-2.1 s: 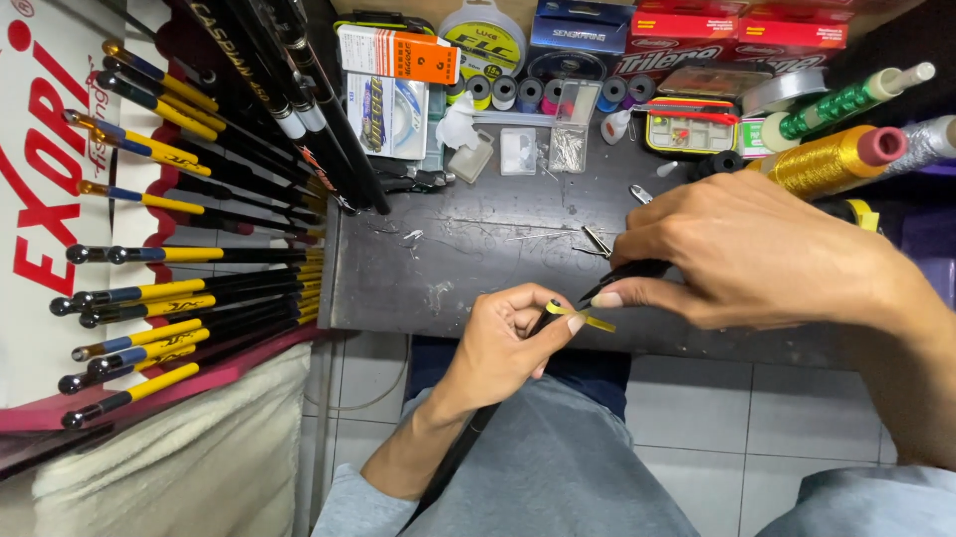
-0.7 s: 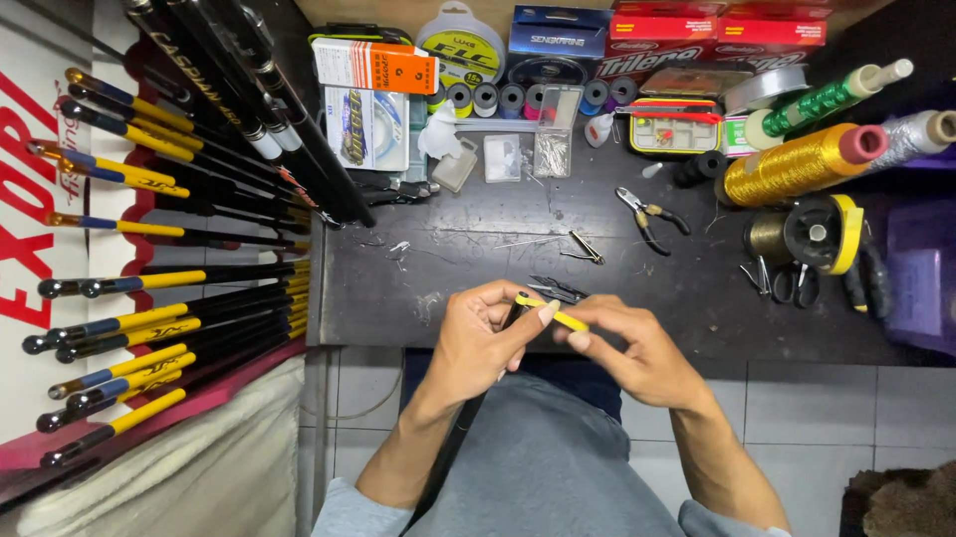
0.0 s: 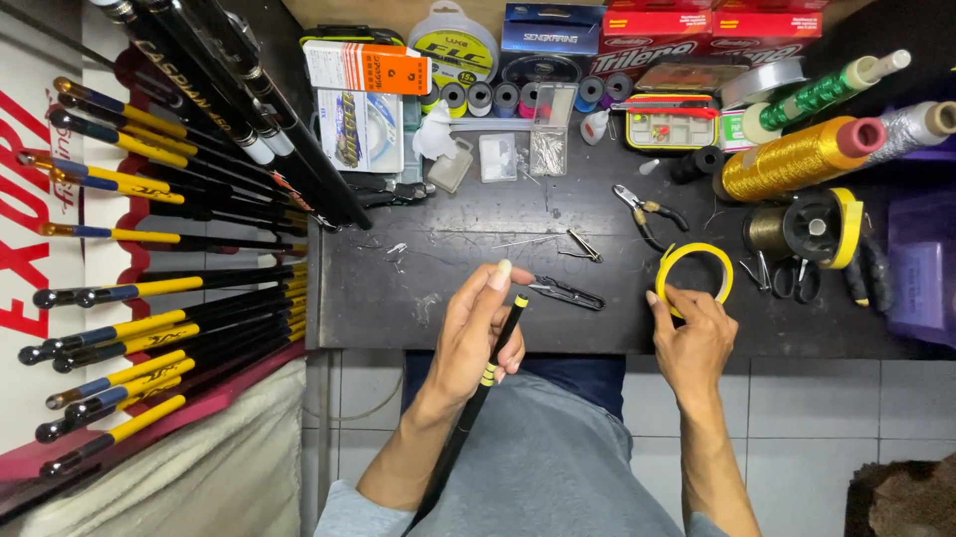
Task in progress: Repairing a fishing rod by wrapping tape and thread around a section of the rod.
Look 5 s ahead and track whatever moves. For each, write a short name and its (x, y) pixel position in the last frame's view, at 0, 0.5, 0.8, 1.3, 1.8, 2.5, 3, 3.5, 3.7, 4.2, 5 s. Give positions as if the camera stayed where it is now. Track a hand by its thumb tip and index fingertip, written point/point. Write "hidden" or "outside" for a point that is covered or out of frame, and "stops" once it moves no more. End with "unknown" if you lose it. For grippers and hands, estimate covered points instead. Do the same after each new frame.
black telescopic fishing rod: (469, 413) (468, 416) (466, 417) (462, 416) (464, 418) (463, 421) (471, 404) (465, 409) (466, 409) (453, 429) (449, 441)
yellow tape roll: (695, 280) (688, 271) (715, 283) (668, 284) stops
left hand: (499, 271)/(531, 280) (498, 272)/(535, 281) (498, 275)/(532, 281) (492, 273)/(528, 279) (480, 272)/(523, 276) (490, 269)/(524, 271) (495, 320)/(527, 337) (495, 341)/(522, 333) (496, 345)/(523, 332) (500, 338)/(531, 325) (495, 343)/(518, 330)
right hand: (649, 298)/(661, 289) (646, 269)/(657, 261) (641, 253)/(642, 236) (639, 207)/(627, 197) (545, 288)/(535, 276) (511, 303)/(513, 314) (545, 253)/(545, 273) (548, 248)/(539, 264) (561, 245)/(545, 254) (527, 319)/(516, 314) (515, 316)/(501, 317)

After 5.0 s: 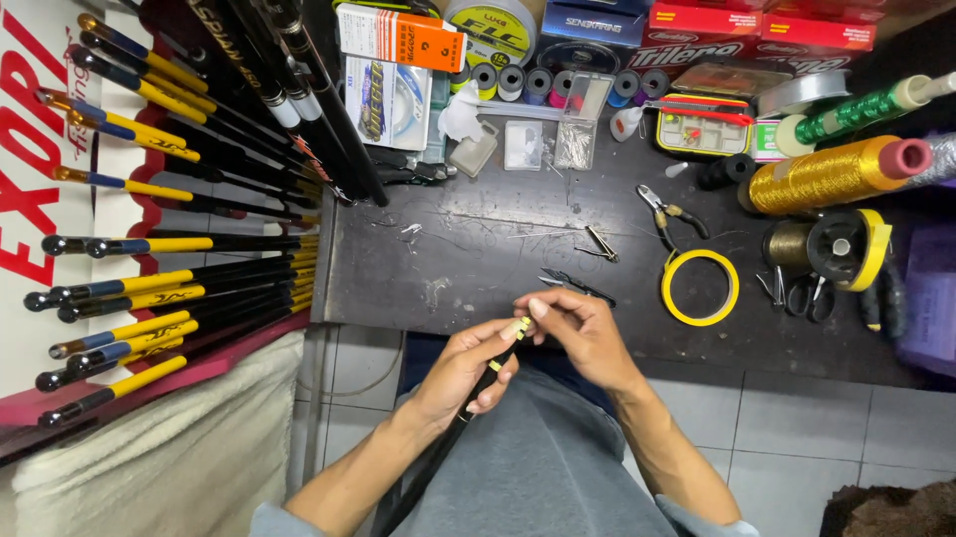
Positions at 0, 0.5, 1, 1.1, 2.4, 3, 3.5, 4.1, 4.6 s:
black telescopic fishing rod: (457, 425) (450, 431) (460, 422) (462, 425) (460, 434) (456, 426) (450, 418) (442, 439) (432, 460)
yellow tape roll: (699, 288) (699, 288) (699, 288) (699, 288) (699, 288) (701, 277) (671, 316) (589, 289) (589, 303)
left hand: (511, 331)/(535, 320) (495, 338)/(509, 331) (521, 333)/(549, 319) (523, 339)/(554, 323) (558, 296)/(560, 270) (545, 289)/(547, 264) (530, 282)/(531, 272) (539, 301)/(543, 282) (536, 310)/(538, 272)
right hand: (535, 306)/(519, 306) (510, 316)/(495, 315) (555, 301)/(544, 293) (561, 307)/(550, 299) (585, 248)/(584, 251) (655, 285)/(680, 294) (693, 325)/(705, 284) (621, 290)/(611, 270) (582, 301)/(575, 307)

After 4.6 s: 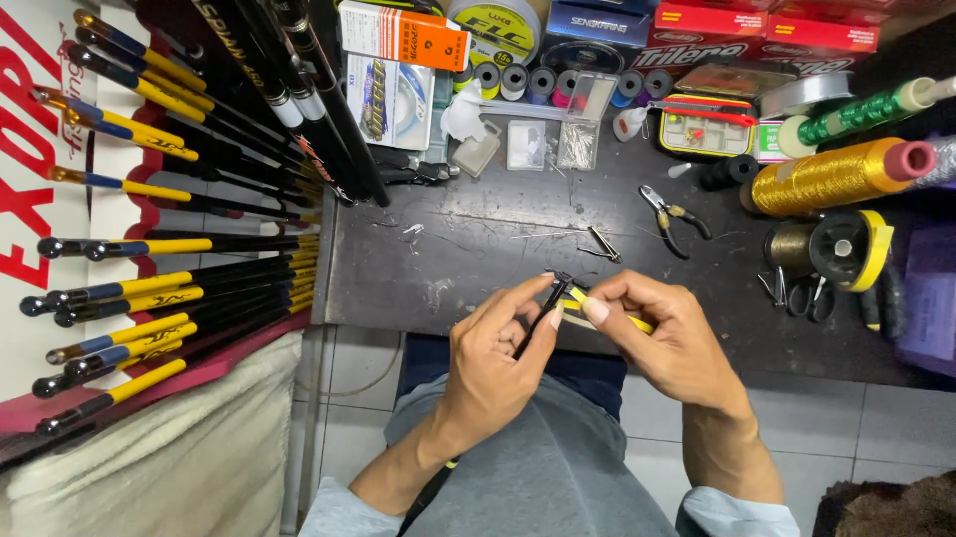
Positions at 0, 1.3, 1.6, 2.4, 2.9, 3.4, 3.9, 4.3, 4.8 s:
black telescopic fishing rod: (445, 470) (444, 479) (444, 480) (452, 467) (464, 441) (468, 440) stops
left hand: (549, 316)/(550, 278) (559, 321)/(564, 286) (557, 323)/(564, 283) (553, 318)/(571, 282) (547, 322)/(560, 287) (552, 337)/(572, 306) (549, 317)/(570, 335) (556, 330)/(555, 324) (545, 318)/(564, 332)
right hand: (594, 307)/(586, 313) (587, 302)/(591, 322) (588, 300)/(590, 320) (595, 300)/(578, 297) (606, 311)/(598, 325) (604, 321)/(597, 339) (607, 320)/(601, 342) (614, 320)/(608, 342) (614, 319)/(610, 340)

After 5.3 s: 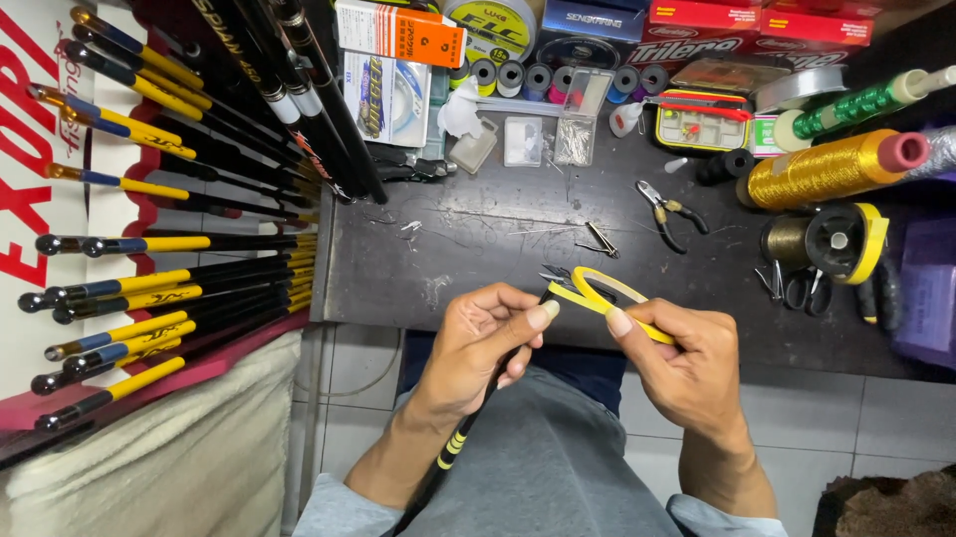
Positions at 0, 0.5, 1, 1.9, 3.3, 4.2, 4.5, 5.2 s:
black telescopic fishing rod: (465, 427) (468, 427) (466, 432) (477, 423) (492, 386) (516, 376) (515, 371) (480, 452)
yellow tape roll: (618, 304) (617, 304) (606, 307) (520, 264) (591, 282) (632, 252) (644, 245) (579, 302)
left hand: (541, 313)/(546, 310) (543, 312)/(555, 324) (545, 327)/(557, 319) (538, 291)/(546, 283) (518, 338)/(534, 361) (515, 362)/(529, 387) (508, 364)/(541, 372) (549, 360)/(586, 377)
right hand: (616, 315)/(615, 340) (613, 314)/(609, 339) (600, 319)/(600, 342) (592, 292)/(589, 258) (605, 219)/(589, 225) (651, 185)/(636, 194) (664, 173)/(649, 188) (586, 337)/(573, 338)

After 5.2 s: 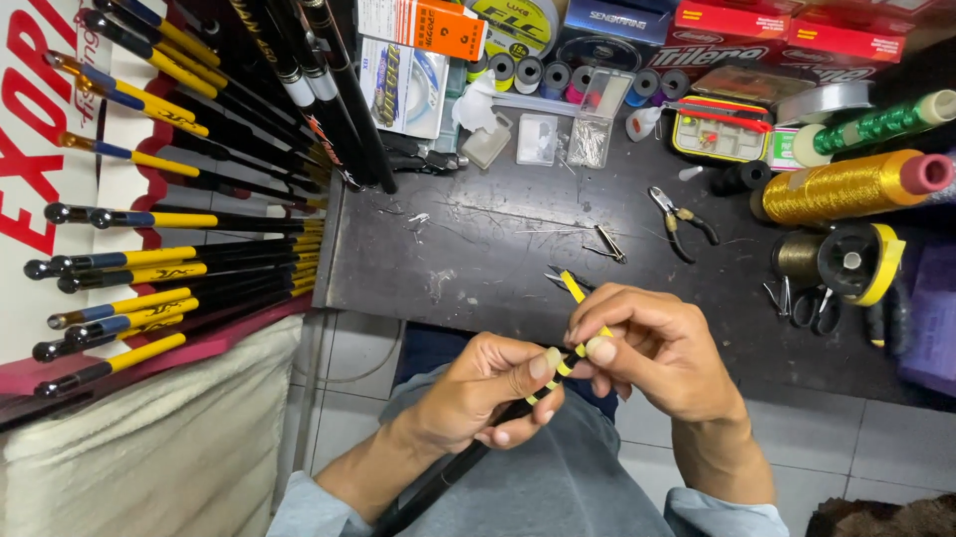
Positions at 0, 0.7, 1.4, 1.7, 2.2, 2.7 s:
black telescopic fishing rod: (475, 450) (475, 453) (505, 412) (515, 393) (486, 401) (470, 412)
yellow tape roll: (586, 306) (586, 322) (598, 280) (634, 257) (579, 258) (618, 293)
left hand: (550, 363)/(586, 382) (554, 360)/(573, 397) (548, 351)/(563, 378) (539, 368)/(523, 385) (575, 306)/(578, 288) (557, 308)/(553, 294)
right hand: (590, 342)/(576, 342) (588, 354)/(572, 355) (640, 281)/(622, 284) (660, 225)/(631, 235) (596, 252)/(577, 260) (607, 299)/(613, 333)

